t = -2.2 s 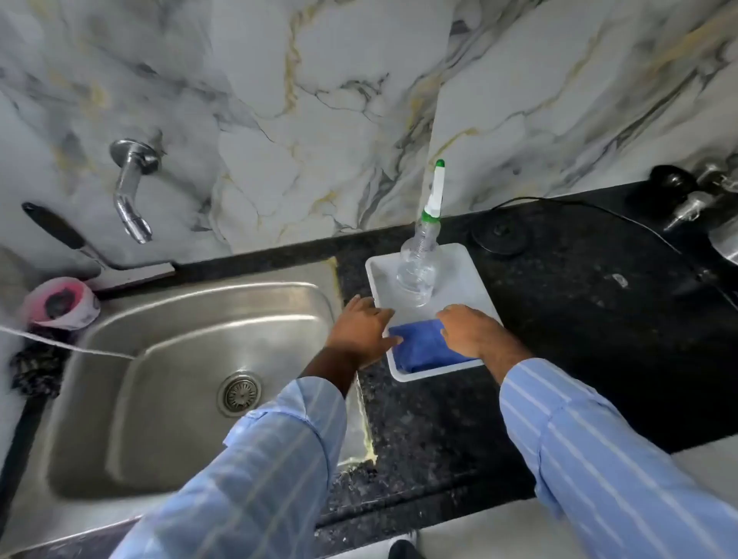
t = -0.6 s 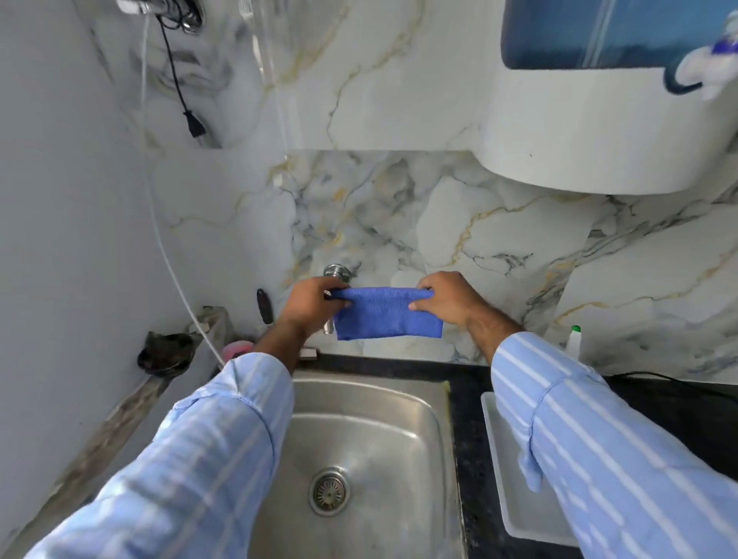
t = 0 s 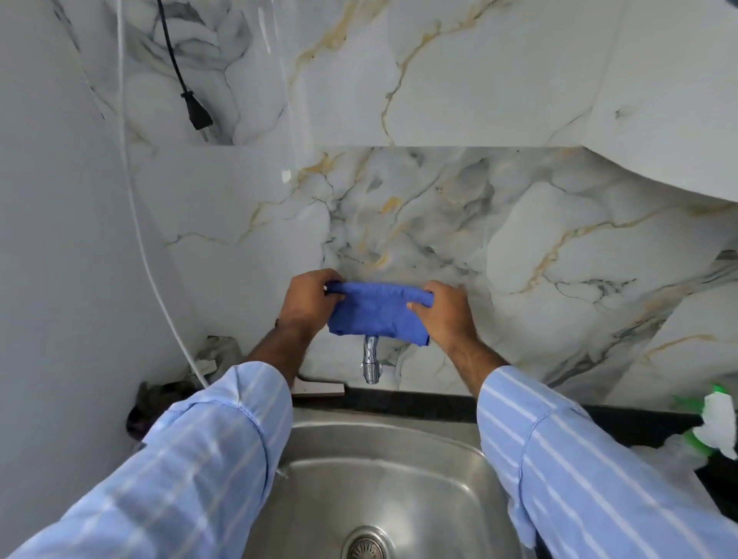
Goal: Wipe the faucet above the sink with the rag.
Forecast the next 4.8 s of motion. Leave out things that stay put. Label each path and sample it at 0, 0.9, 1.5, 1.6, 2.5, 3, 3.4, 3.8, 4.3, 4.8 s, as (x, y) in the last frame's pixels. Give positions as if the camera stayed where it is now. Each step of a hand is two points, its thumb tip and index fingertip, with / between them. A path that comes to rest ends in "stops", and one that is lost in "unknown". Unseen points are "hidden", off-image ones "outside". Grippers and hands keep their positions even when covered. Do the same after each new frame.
blue rag: (378, 310) (360, 301) (381, 304) (378, 299) (354, 321) (360, 316) (359, 326) (362, 356) (370, 365) (359, 371)
left hand: (327, 300)/(339, 291) (375, 243)/(376, 198) stops
right hand: (412, 304)/(421, 303) (372, 307)/(372, 311) (374, 302)/(373, 303) (371, 304)/(368, 306) (363, 317)/(364, 314) (356, 298)/(355, 309) (353, 325)/(355, 332) (353, 352)/(356, 351) (384, 361)/(370, 356) (350, 369)/(358, 356)

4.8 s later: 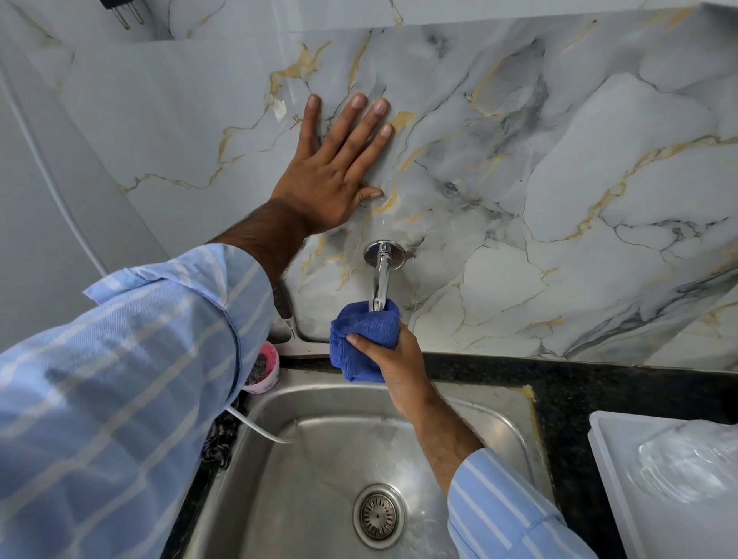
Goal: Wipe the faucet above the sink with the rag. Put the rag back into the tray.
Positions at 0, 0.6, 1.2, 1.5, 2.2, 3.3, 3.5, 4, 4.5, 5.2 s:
blue rag: (363, 338) (398, 355) (389, 299) (391, 316) (342, 281) (412, 377) (452, 337) (484, 398) (636, 463) outside
left hand: (379, 181)/(375, 116) (379, 180)/(377, 116) (382, 184)/(375, 116) (382, 184)/(375, 116) (382, 186)/(376, 117) (396, 206)/(382, 153) (435, 292)/(419, 278) (474, 370)/(480, 357) (566, 432)/(560, 433) (701, 551)/(672, 529)
right hand: (352, 336)/(363, 319) (388, 365)/(393, 347) (384, 284)/(375, 285) (373, 318)/(375, 314) (364, 298)/(365, 297) (428, 378)/(433, 379) (442, 334)/(450, 342) (513, 394)/(495, 334) (711, 477)/(676, 452) outside

